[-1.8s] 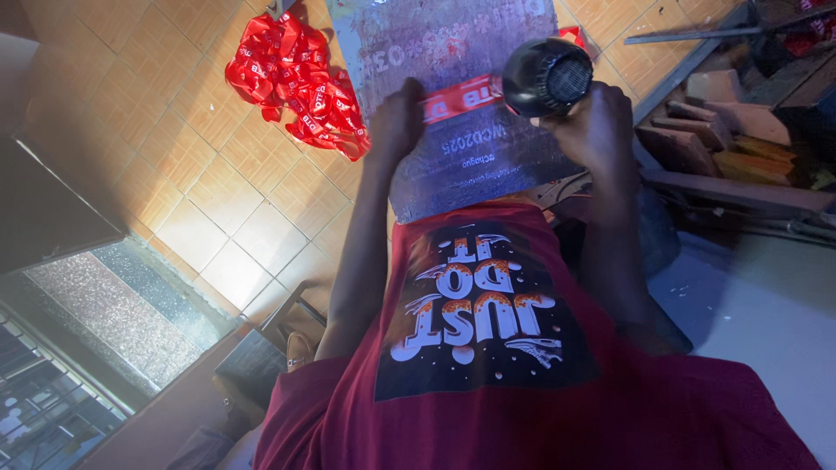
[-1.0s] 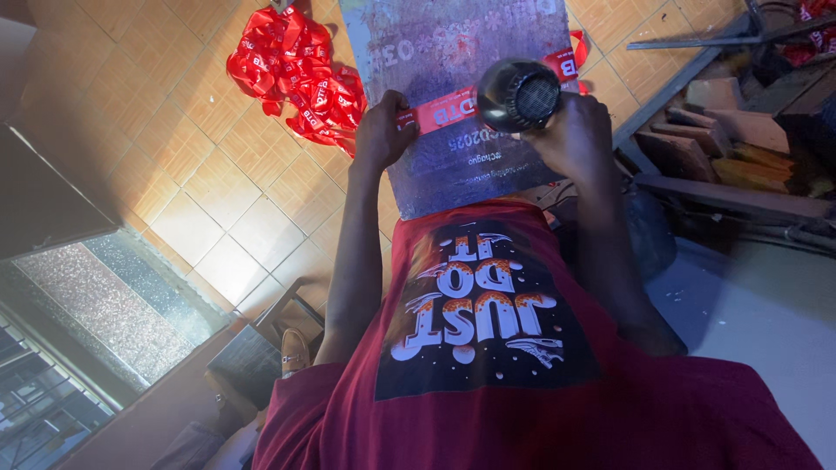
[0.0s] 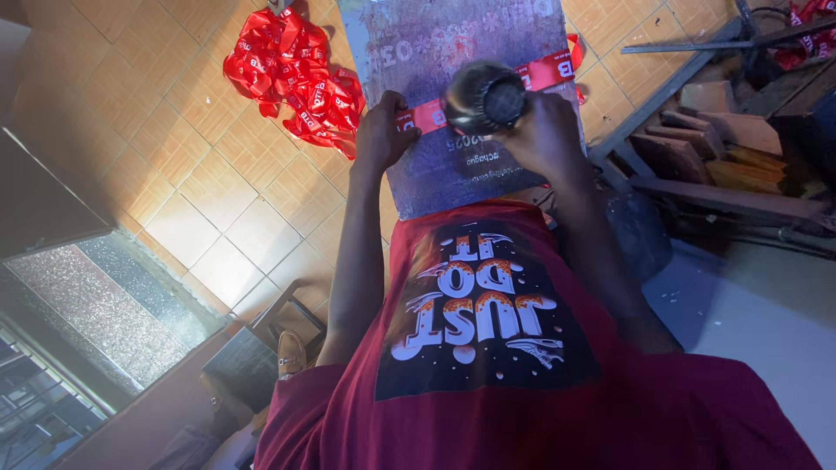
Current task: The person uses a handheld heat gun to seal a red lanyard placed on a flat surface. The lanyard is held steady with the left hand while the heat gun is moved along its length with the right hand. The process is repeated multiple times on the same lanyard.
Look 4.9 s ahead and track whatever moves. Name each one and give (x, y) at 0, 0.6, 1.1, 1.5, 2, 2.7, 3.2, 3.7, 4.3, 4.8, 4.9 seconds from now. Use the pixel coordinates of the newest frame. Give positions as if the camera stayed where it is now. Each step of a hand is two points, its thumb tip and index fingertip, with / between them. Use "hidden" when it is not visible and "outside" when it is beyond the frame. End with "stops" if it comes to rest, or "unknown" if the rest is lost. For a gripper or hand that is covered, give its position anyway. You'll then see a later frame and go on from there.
black heat gun: (485, 99) (510, 107) (551, 80) (475, 106) (548, 90) (532, 108) (485, 120) (497, 106) (540, 91) (551, 78) (556, 85)
red printed lanyard: (436, 115) (447, 108) (459, 102) (427, 120) (444, 113) (445, 110) (430, 120) (433, 117) (460, 105) (479, 100) (477, 103)
left hand: (417, 134)/(403, 109) (423, 130)/(416, 108) (385, 117)/(389, 113) (408, 127)/(404, 108) (406, 124)/(402, 107) (422, 138)/(402, 105) (427, 144)/(406, 105) (416, 144)/(401, 106) (422, 125)/(414, 108) (435, 118)/(427, 98) (435, 123)/(425, 102)
right hand: (495, 134)/(511, 122) (510, 138)/(534, 122) (534, 123)/(562, 109) (473, 143)/(497, 131) (515, 142)/(536, 128) (519, 142)/(543, 121) (499, 148)/(522, 135) (516, 136)/(535, 130) (540, 126)/(569, 122) (548, 116)/(579, 106) (550, 122)/(587, 115)

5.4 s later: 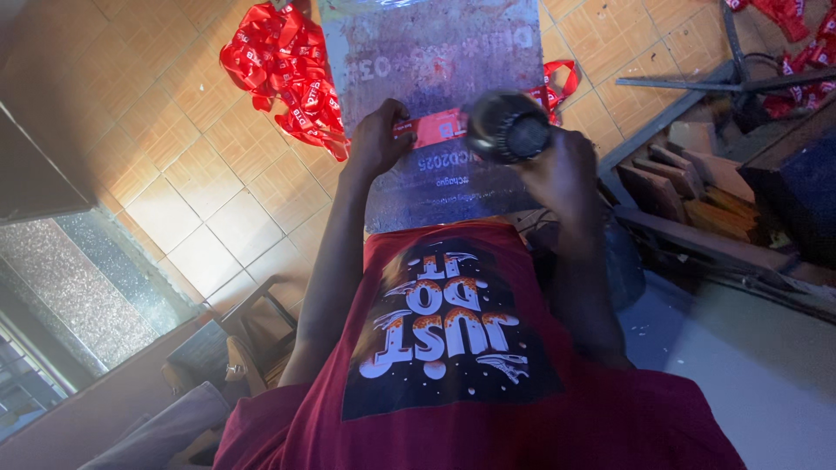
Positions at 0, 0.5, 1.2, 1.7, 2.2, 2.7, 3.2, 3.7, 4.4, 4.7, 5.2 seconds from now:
black heat gun: (507, 128) (471, 139) (513, 115) (524, 102) (478, 117) (462, 124) (516, 108) (497, 119) (485, 118) (516, 118) (489, 128)
red printed lanyard: (444, 125) (423, 131) (445, 125) (446, 118) (424, 122) (414, 125) (442, 119) (430, 119) (424, 126) (440, 122) (430, 124)
left hand: (412, 138)/(404, 116) (409, 141)/(407, 119) (419, 135)/(420, 117) (394, 132)/(393, 121) (391, 132)/(387, 116) (389, 128)/(384, 117) (396, 129)/(390, 118) (389, 123)/(388, 110) (393, 133)/(388, 119) stops
right hand: (515, 159)/(532, 154) (482, 163)/(502, 159) (509, 149)/(537, 146) (520, 137)/(547, 136) (488, 147)/(509, 142) (475, 153)/(493, 152) (521, 146)/(547, 139) (505, 153)/(526, 142) (494, 151)/(515, 144) (518, 154)/(543, 150) (494, 161)/(519, 155)

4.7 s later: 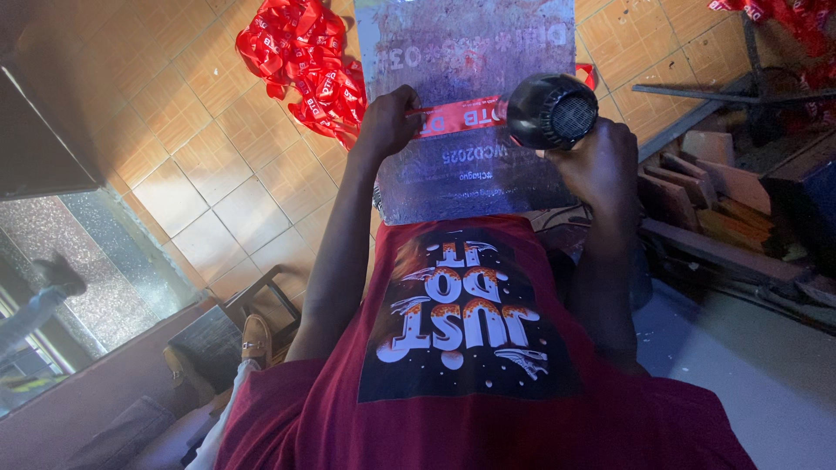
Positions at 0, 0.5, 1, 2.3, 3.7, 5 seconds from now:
black heat gun: (550, 112) (522, 122) (524, 100) (565, 100) (554, 109) (525, 112)
right hand: (550, 150)/(575, 146) (525, 155)/(551, 150) (523, 139)/(545, 129) (548, 143)/(579, 132) (545, 149)/(575, 137) (515, 148)/(546, 137)

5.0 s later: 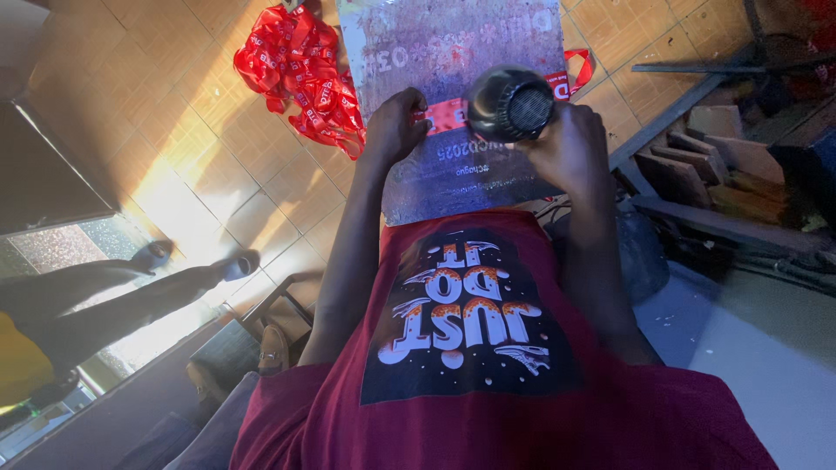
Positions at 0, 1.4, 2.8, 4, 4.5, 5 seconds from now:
black heat gun: (509, 106) (538, 91) (521, 114) (546, 106) (520, 102) (501, 110)
left hand: (424, 124)/(419, 114) (430, 126)/(423, 114) (430, 125)/(430, 109) (407, 117)/(406, 106) (402, 122)/(401, 111) (423, 123)/(409, 107)
right hand: (503, 142)/(533, 129) (535, 133)/(564, 117) (522, 143)/(548, 137) (544, 140)/(568, 140) (524, 136)/(545, 129) (509, 143)/(529, 136)

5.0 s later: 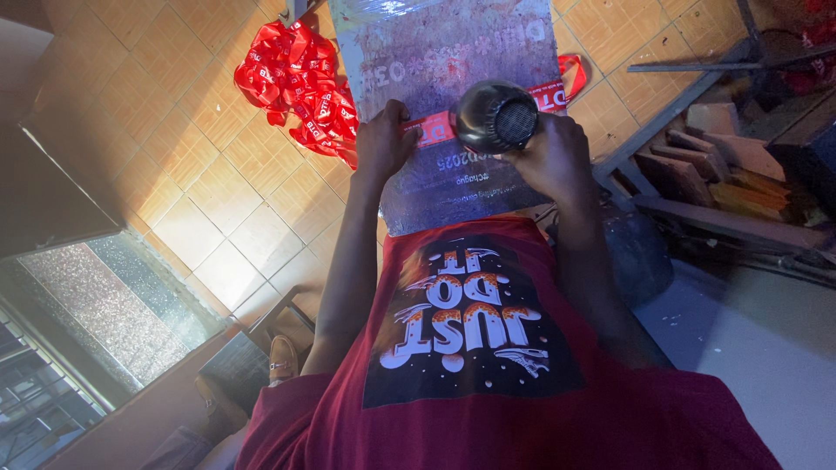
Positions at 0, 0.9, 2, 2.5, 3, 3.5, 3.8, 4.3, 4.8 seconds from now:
black heat gun: (495, 119) (499, 123) (538, 124) (505, 131) (500, 127) (511, 96) (515, 79) (538, 98) (531, 105)
red printed lanyard: (436, 128) (440, 128) (460, 124) (430, 132) (428, 135) (389, 135) (389, 135) (389, 135) (453, 117)
left hand: (419, 133)/(405, 118) (417, 128)/(403, 118) (416, 128)/(404, 119) (398, 135)/(396, 123) (381, 122)/(379, 124) (507, 140)/(500, 50) (509, 125)/(507, 39) (513, 139)/(527, 58) (411, 104)/(411, 107)
right hand: (504, 150)/(524, 143) (510, 153)/(531, 146) (539, 157)/(563, 152) (506, 162)/(528, 157) (488, 165)/(512, 144) (512, 135)/(532, 120) (516, 143)/(535, 112) (524, 139)/(550, 121) (520, 148)/(549, 136)

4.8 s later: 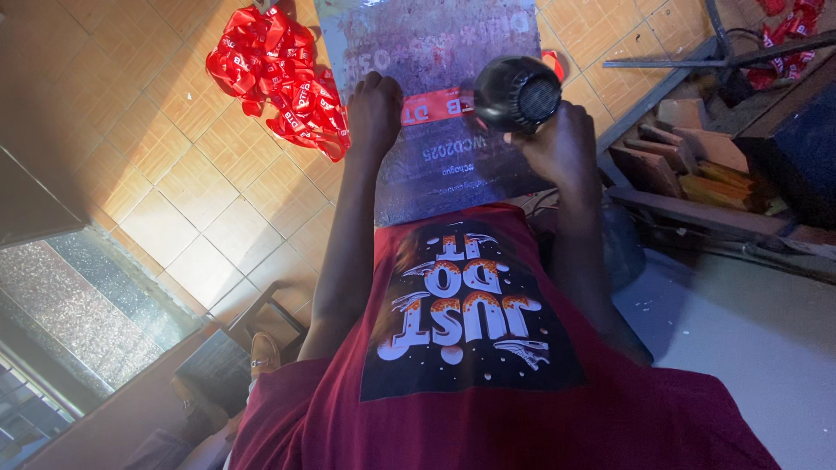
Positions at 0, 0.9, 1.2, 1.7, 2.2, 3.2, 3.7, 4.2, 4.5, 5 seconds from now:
black heat gun: (516, 95) (516, 94) (521, 93) (487, 109) (506, 99) (440, 118) (484, 99) (483, 92) (445, 103) (465, 104)
red printed lanyard: (439, 106) (436, 101) (438, 103) (432, 109) (430, 107) (393, 122) (418, 112) (421, 117) (399, 123) (410, 119)
left hand: (395, 94)/(395, 97) (383, 98)/(381, 101) (386, 100)/(381, 100) (412, 109)/(408, 94) (372, 126)/(371, 117) (374, 116)/(377, 108) (396, 122)/(389, 108) (379, 132)/(373, 116) (391, 124)/(382, 107) (404, 138)/(382, 107)
right hand: (505, 138)/(533, 126) (506, 137)/(527, 123) (510, 135)/(535, 126) (490, 139)/(510, 132) (499, 136)/(531, 134) (454, 148)/(469, 143) (487, 135)/(508, 132) (484, 130)/(502, 127) (459, 137)/(472, 128) (468, 140)/(487, 135)

